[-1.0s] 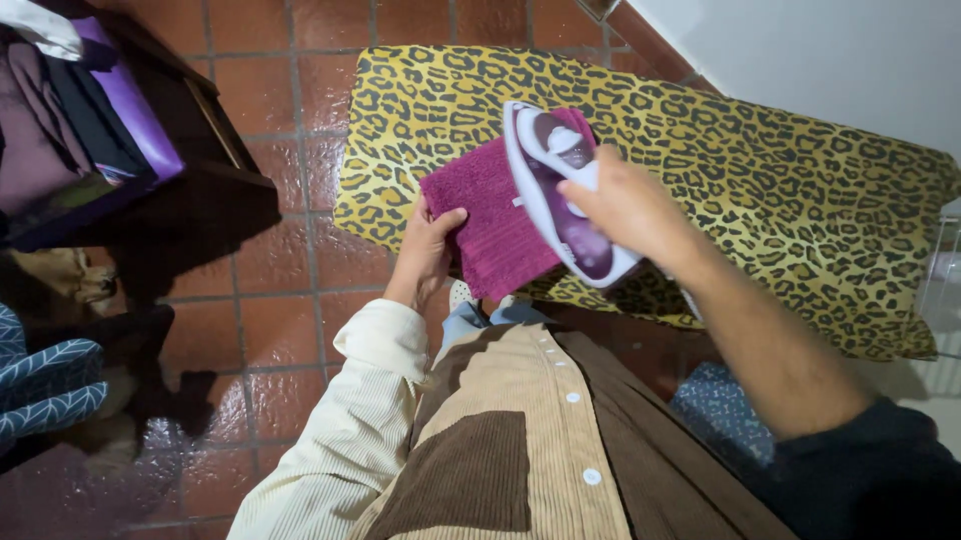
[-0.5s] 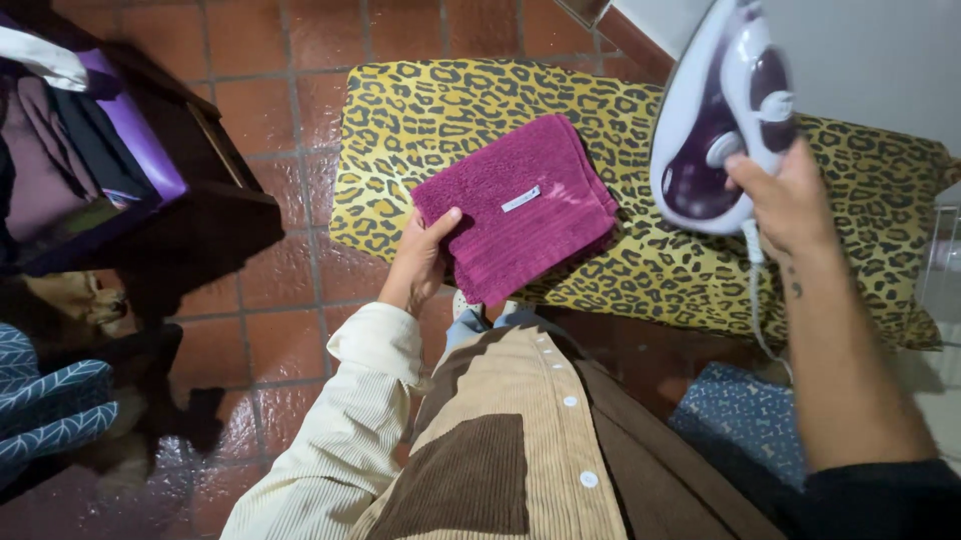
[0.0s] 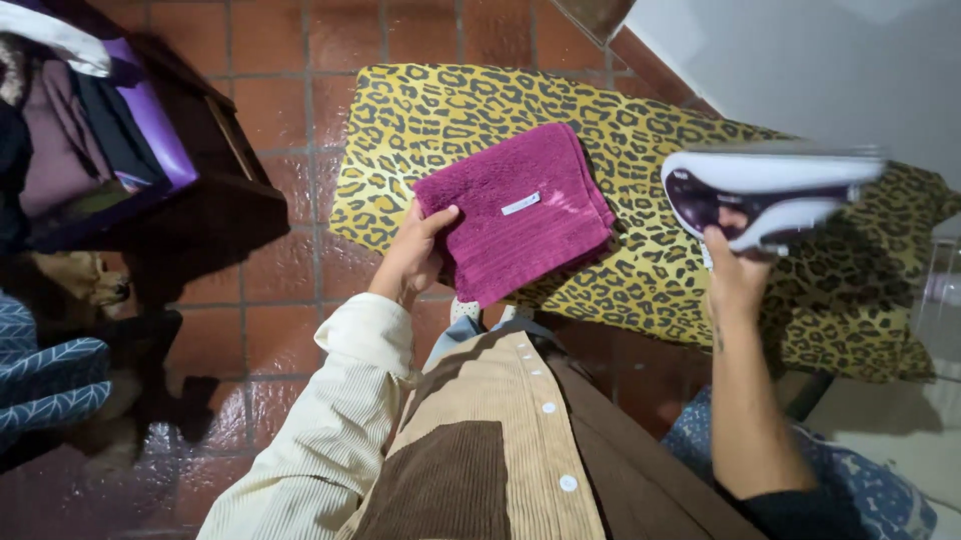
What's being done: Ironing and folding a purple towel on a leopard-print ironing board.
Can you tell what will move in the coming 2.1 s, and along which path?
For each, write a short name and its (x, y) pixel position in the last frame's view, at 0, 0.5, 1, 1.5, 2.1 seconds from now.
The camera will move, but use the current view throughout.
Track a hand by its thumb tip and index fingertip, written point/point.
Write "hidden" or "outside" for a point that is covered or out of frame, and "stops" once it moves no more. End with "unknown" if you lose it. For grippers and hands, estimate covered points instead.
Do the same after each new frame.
folded purple towel: (514, 212) (490, 206) (471, 208) (475, 226) (317, 242)
white and purple steam iron: (766, 195) (741, 205) (709, 209) stops
left hand: (455, 209)/(451, 181) (438, 204)/(434, 185) (428, 233)/(413, 207) (418, 264)/(402, 213) (259, 334)/(222, 261)
right hand: (709, 233)/(730, 217) (697, 246)/(712, 223) (649, 281)/(657, 268) (554, 212)/(559, 195) (400, 212)/(379, 197)

